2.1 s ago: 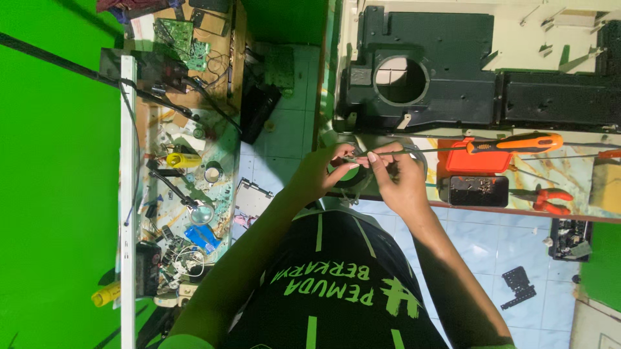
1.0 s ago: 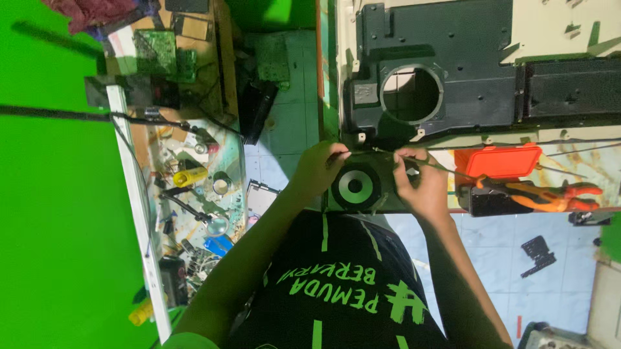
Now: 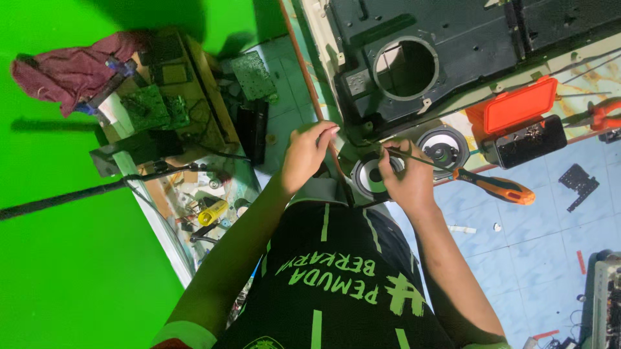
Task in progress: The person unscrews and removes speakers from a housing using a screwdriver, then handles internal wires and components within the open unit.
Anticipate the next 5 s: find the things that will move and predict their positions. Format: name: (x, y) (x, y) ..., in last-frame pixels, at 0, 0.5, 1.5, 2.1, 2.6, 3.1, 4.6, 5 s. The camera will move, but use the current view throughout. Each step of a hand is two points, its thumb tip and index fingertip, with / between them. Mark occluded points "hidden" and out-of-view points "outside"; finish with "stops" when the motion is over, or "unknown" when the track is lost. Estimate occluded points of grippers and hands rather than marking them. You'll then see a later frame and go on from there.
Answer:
orange and black screwdriver: (477, 180) (470, 180) (398, 191) (384, 182) (355, 177) (348, 169) (345, 166) (350, 162)
left hand: (332, 132)/(336, 127) (336, 129)/(337, 120) (331, 112)/(342, 105) (337, 112)/(343, 111) (334, 107)/(337, 109) stops
right hand: (383, 154)/(388, 147) (380, 148)/(386, 140) (354, 147)/(365, 136) (352, 133)/(364, 127) (348, 130)/(355, 126) stops

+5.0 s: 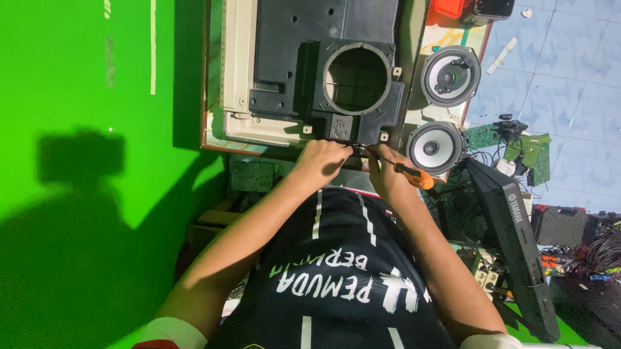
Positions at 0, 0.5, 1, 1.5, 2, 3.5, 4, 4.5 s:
orange and black screwdriver: (408, 173) (406, 175) (411, 175) (401, 167) (394, 160) (391, 170) (385, 168) (389, 162)
left hand: (340, 153)/(347, 151) (333, 170)/(347, 151) (396, 184)/(431, 166) (387, 182)/(394, 160) (379, 161)/(390, 152) (384, 176)/(392, 165) (390, 176)/(408, 156) (385, 168)/(396, 155)
right hand: (372, 155)/(373, 151) (372, 154)/(372, 150) (374, 166)/(375, 150) (397, 182)/(409, 154) (400, 175)/(398, 148) (391, 182)/(389, 150) (390, 175)/(380, 158) (399, 170)/(387, 152)

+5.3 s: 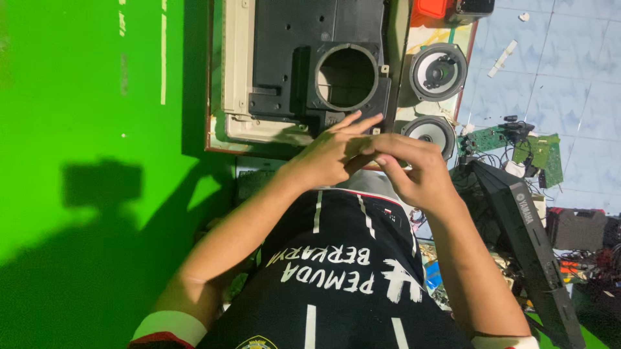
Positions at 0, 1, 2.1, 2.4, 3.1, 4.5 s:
orange and black screwdriver: (374, 155) (366, 150) (386, 163) (389, 148) (383, 155) (363, 113)
left hand: (377, 163)/(388, 145) (368, 158)/(374, 142) (372, 167)/(391, 152) (379, 160)/(391, 140) (382, 164)/(384, 152) (378, 120)/(372, 125)
right hand: (377, 156)/(370, 145) (358, 154)/(361, 135) (382, 171)/(365, 148) (391, 156)/(381, 133) (379, 160)/(380, 144) (411, 139)/(413, 141)

